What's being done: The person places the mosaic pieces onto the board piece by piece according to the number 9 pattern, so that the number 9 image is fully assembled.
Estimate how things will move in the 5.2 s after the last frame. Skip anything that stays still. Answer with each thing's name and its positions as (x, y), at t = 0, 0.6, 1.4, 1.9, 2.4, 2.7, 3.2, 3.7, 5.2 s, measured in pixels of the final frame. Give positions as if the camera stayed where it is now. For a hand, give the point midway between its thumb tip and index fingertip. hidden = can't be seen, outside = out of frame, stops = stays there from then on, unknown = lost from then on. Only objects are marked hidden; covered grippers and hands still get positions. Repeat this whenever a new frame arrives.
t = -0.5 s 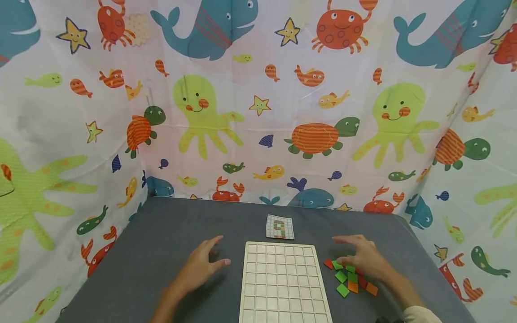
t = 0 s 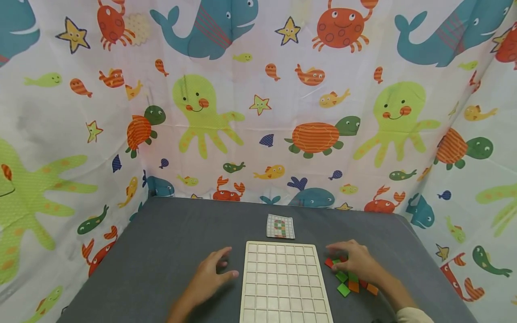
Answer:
red quarter-circle mosaic tile: (329, 263) (329, 263) (328, 261) (327, 261) (321, 257) (311, 256) (294, 256) (282, 258) (271, 258)
left hand: (238, 258) (248, 265) (250, 263) (250, 264) (248, 270) stops
right hand: (328, 256) (328, 259) (324, 258) (325, 256) (321, 251) (311, 249) (294, 249) (282, 251) (272, 251)

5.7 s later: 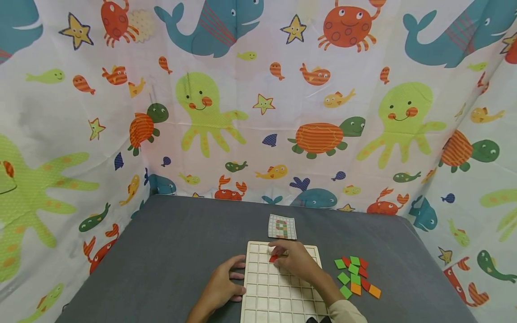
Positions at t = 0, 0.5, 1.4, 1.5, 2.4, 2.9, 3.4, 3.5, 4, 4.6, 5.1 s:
right hand: (273, 252) (278, 248) (305, 243) (309, 242) (338, 239) (357, 241) (365, 249) (366, 249) (367, 256) stops

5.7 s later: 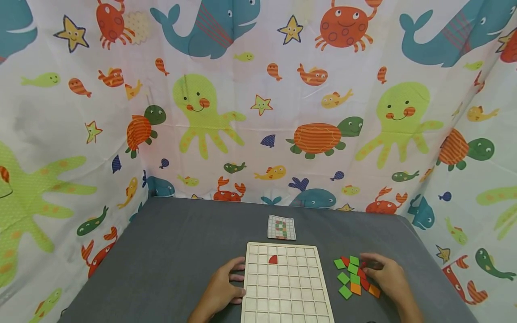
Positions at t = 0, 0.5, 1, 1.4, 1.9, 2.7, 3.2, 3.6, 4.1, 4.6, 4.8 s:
green square mosaic tile: (354, 260) (354, 260) (354, 260) (354, 260) (354, 260) (356, 261) (356, 259) (345, 255) (322, 253) (303, 252) (296, 254)
right hand: (362, 261) (364, 260) (365, 259) (365, 258) (359, 256) (357, 255) (356, 253) (346, 249) (324, 247) (304, 246) (297, 248)

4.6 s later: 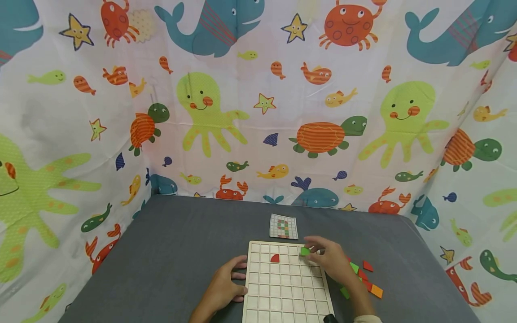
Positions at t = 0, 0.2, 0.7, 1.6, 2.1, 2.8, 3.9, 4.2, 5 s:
green square mosaic tile: (305, 251) (298, 253) (289, 258) (284, 259) stops
right hand: (306, 246) (299, 248) (290, 252) (284, 253) (297, 249) (331, 245) (367, 257) stops

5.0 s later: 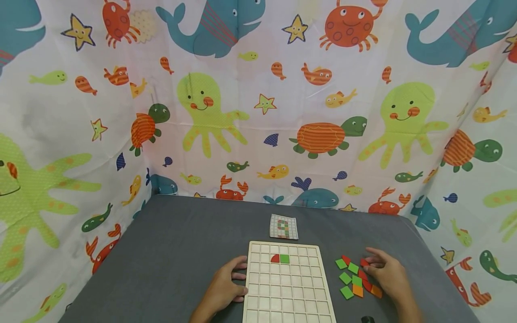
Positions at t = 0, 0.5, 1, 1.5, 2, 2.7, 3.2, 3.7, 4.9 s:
red quarter-circle mosaic tile: (364, 263) (352, 257) (335, 253) (318, 254) (305, 258) (299, 260) (297, 260) stops
right hand: (366, 256) (353, 251) (335, 247) (318, 247) (304, 251) (299, 252) (300, 251) (298, 252) (330, 247)

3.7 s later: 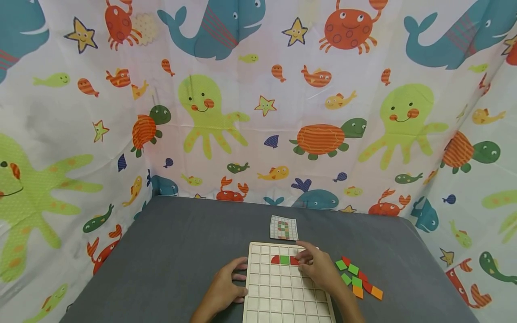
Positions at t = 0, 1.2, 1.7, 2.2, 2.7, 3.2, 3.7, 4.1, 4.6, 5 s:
green square mosaic tile: (353, 269) (353, 269) (353, 269) (353, 268) (353, 267) (354, 264) (336, 258) (319, 257) (309, 258) (303, 260)
right hand: (298, 253) (330, 248) (345, 251) (352, 257) (354, 259) (355, 257) (337, 252) (319, 251) (309, 251) (303, 253)

